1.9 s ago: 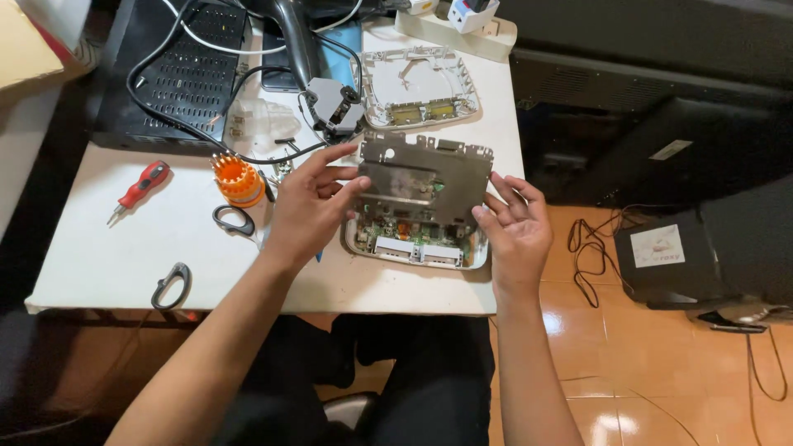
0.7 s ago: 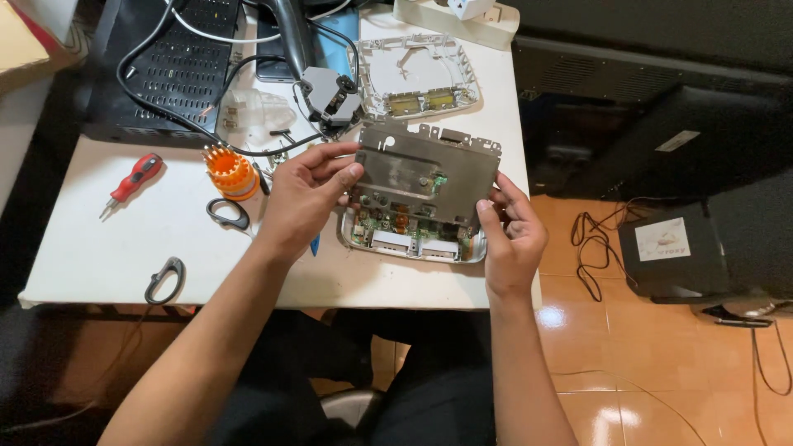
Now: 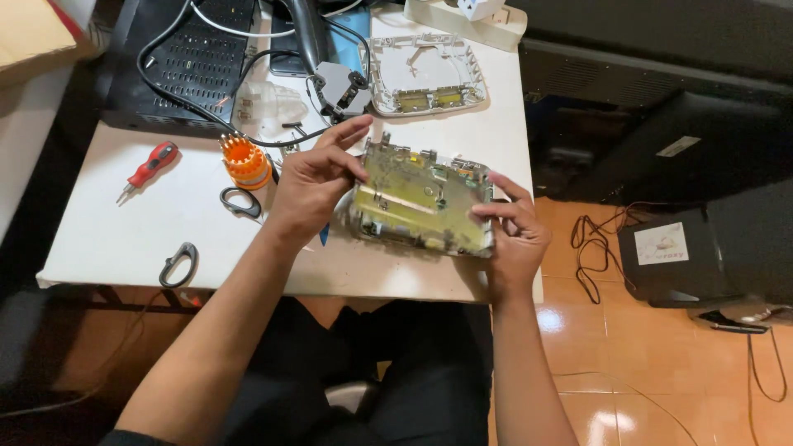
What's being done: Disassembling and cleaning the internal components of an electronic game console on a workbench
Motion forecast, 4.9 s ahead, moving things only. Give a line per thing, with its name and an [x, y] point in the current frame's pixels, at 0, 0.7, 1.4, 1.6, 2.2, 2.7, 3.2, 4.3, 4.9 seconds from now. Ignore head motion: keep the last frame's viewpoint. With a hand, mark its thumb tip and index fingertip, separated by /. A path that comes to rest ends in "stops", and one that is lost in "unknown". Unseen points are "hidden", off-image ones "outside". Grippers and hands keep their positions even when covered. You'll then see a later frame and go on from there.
metal shielding plate: [423, 201] [429, 192] [430, 191] [429, 181] [388, 227] [505, 142] [425, 182] [401, 201] [388, 215]
console base with green motherboard: [418, 208] [418, 208] [418, 208] [418, 208] [418, 208] [418, 208] [418, 208] [386, 223] [387, 219]
left hand: [368, 173]/[368, 171] [359, 169]/[379, 155] [358, 168]/[379, 158] [375, 175]/[375, 146] [367, 163]/[354, 152] [367, 159]/[373, 143] [373, 172]/[356, 127] [347, 154]/[348, 144] [341, 160]/[342, 151]
right hand: [463, 213]/[475, 207] [486, 202]/[484, 194] [480, 203]/[483, 204] [483, 201]/[481, 195] [397, 227]/[410, 188] [517, 179]/[522, 183] [460, 193]/[468, 203] [452, 210]/[461, 247] [438, 218]/[441, 248]

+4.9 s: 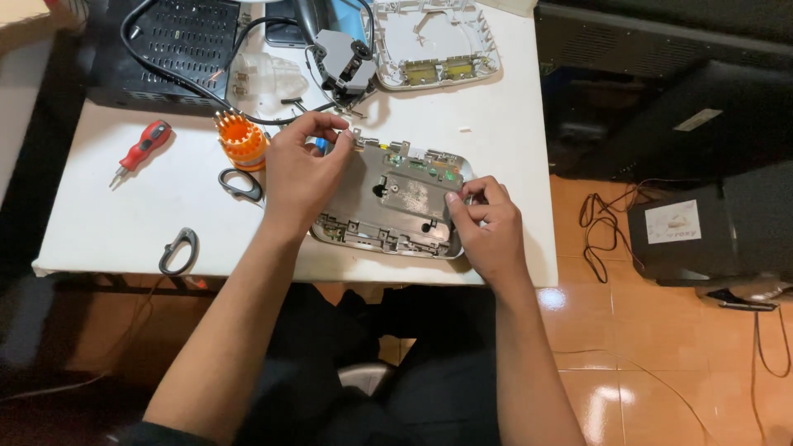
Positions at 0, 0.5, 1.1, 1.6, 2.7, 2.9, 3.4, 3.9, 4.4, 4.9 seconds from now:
metal shielding plate: [396, 196] [395, 196] [410, 189] [450, 152] [412, 188] [410, 187] [426, 169] [415, 176] [416, 181] [423, 178]
console base with green motherboard: [394, 201] [394, 201] [404, 196] [423, 188] stops
left hand: [345, 136]/[346, 126] [339, 137]/[344, 131] [349, 130]/[349, 121] [452, 236]/[437, 155] [371, 177]/[349, 155] [366, 174]/[348, 153] [356, 151]/[359, 131] [358, 176]/[349, 140] [368, 182]/[361, 153] [377, 175]/[369, 153]
right hand: [449, 198]/[452, 230] [443, 192]/[455, 221] [476, 190]/[478, 228] [480, 241]/[440, 220] [470, 203]/[479, 187] [461, 207]/[476, 185] [492, 195]/[506, 191] [480, 192]/[480, 172] [469, 197]/[477, 183] [474, 193]/[479, 182]

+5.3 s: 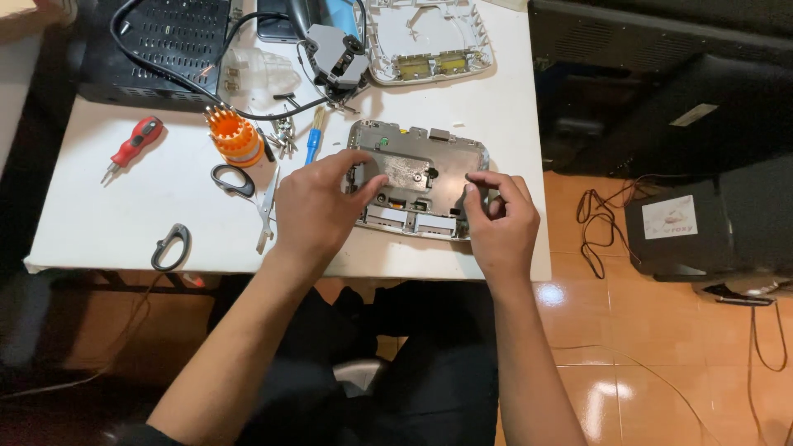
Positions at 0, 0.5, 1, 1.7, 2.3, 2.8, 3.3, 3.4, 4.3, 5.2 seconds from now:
metal shielding plate: [418, 171] [419, 171] [418, 171] [437, 141] [433, 152] [431, 156] [443, 171] [450, 178] [451, 180] [451, 189]
gray optical drive assembly: [338, 56] [338, 56] [338, 56] [338, 56] [338, 56] [338, 56] [338, 56] [338, 56] [345, 44] [461, 151]
left hand: [375, 178]/[366, 156] [379, 180]/[369, 159] [379, 179]/[370, 158] [359, 166]/[378, 122] [371, 171]/[371, 154] [368, 173]/[371, 161] [381, 183]/[384, 169] [389, 184]/[394, 174] [320, 74]/[330, 27] [448, 165]/[463, 144]
right hand: [471, 191]/[472, 177] [477, 191]/[472, 180] [476, 191]/[471, 180] [489, 193]/[505, 155] [489, 192]/[501, 165] [472, 194]/[494, 163] [488, 193]/[532, 152] [493, 190]/[514, 153] [498, 190]/[509, 161] [457, 212]/[476, 190]

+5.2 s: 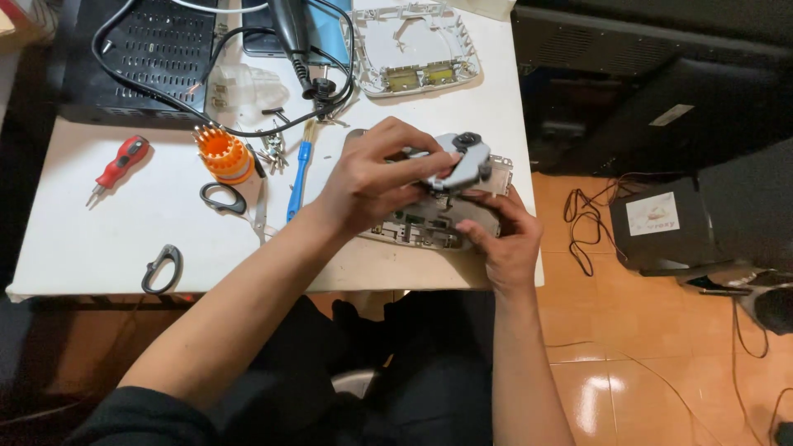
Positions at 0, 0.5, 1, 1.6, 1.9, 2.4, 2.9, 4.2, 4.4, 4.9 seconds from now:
metal shielding plate: [444, 198] [436, 188] [438, 191] [438, 200] [439, 201] [443, 208] [444, 207] [421, 200] [423, 197] [427, 179]
gray optical drive assembly: [454, 164] [400, 104] [412, 130] [445, 142] [423, 164] [439, 180] [427, 170] [401, 153] stops
left hand: [441, 177]/[456, 157] [387, 106]/[391, 105] [410, 136]/[390, 146] [436, 148]/[433, 139] [411, 170]/[416, 163] [436, 174]/[429, 181] [429, 163]/[410, 186] [390, 165]/[421, 140] [402, 162]/[423, 133] [408, 227]/[415, 102]
right hand: [451, 221]/[469, 198] [442, 221]/[456, 210] [443, 224]/[466, 198] [454, 216]/[472, 196] [453, 218]/[471, 200] [452, 218]/[466, 200] [458, 217]/[475, 192] [493, 190]/[495, 163] [472, 215]/[493, 172] [446, 168]/[461, 155]

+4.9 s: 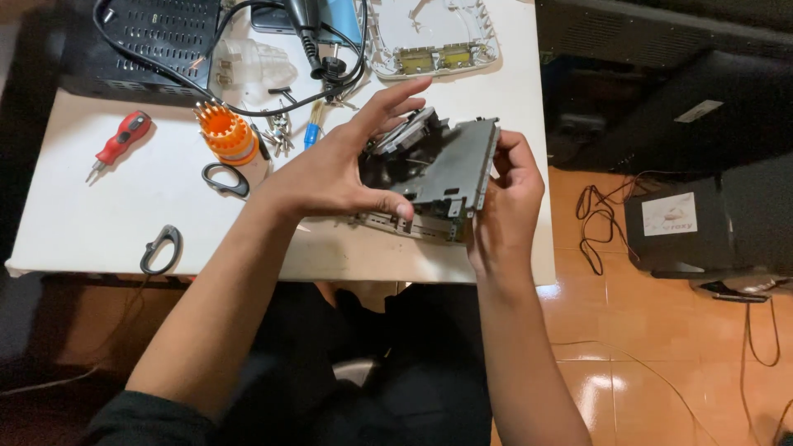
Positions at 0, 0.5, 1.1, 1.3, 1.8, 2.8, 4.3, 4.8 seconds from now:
metal shielding plate: [436, 167] [426, 118] [420, 70] [434, 94] [435, 81] [407, 108] [387, 112] [391, 121]
gray optical drive assembly: [404, 134] [392, 134] [386, 96] hidden hidden hidden hidden hidden
left hand: [413, 218]/[428, 83] [421, 179]/[429, 91] [396, 106]/[416, 61] [401, 116]/[439, 78] [412, 99]/[417, 50] [397, 96]/[378, 101] [374, 98]/[358, 101] [379, 99]/[358, 103]
right hand: [458, 156]/[474, 143] [456, 131]/[469, 122] [440, 141]/[449, 136] [443, 157]/[457, 151] [466, 133]/[469, 124] [475, 114]/[476, 109] [464, 133]/[463, 128] [441, 177]/[433, 169]

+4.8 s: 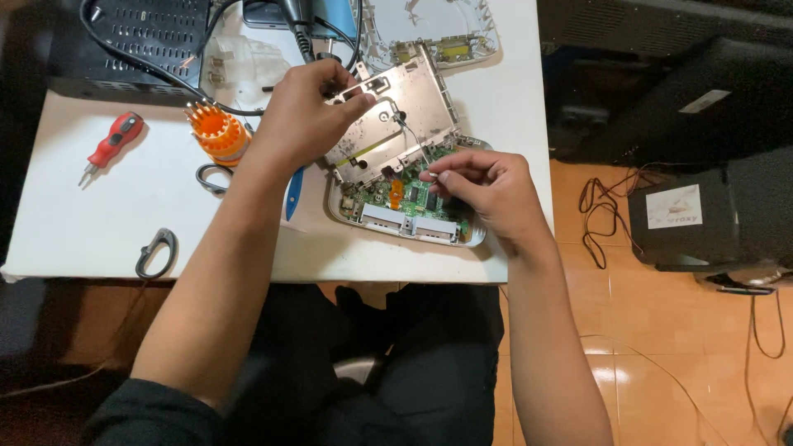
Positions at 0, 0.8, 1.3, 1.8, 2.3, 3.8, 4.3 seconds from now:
metal shielding plate: [388, 119] [401, 110] [408, 108] [422, 123] [423, 123] [420, 126] [417, 129]
gray optical drive assembly: hidden hidden [383, 70] [394, 88] stops
left hand: [375, 97]/[353, 102] [385, 91]/[378, 89] [395, 94]/[379, 93] [408, 113]/[388, 109] stops
right hand: [439, 176]/[431, 169] [424, 186]/[425, 168] [426, 188]/[433, 186] [438, 208]/[429, 209] [441, 211]/[431, 210] [439, 205]/[427, 212] [430, 209]/[420, 206]

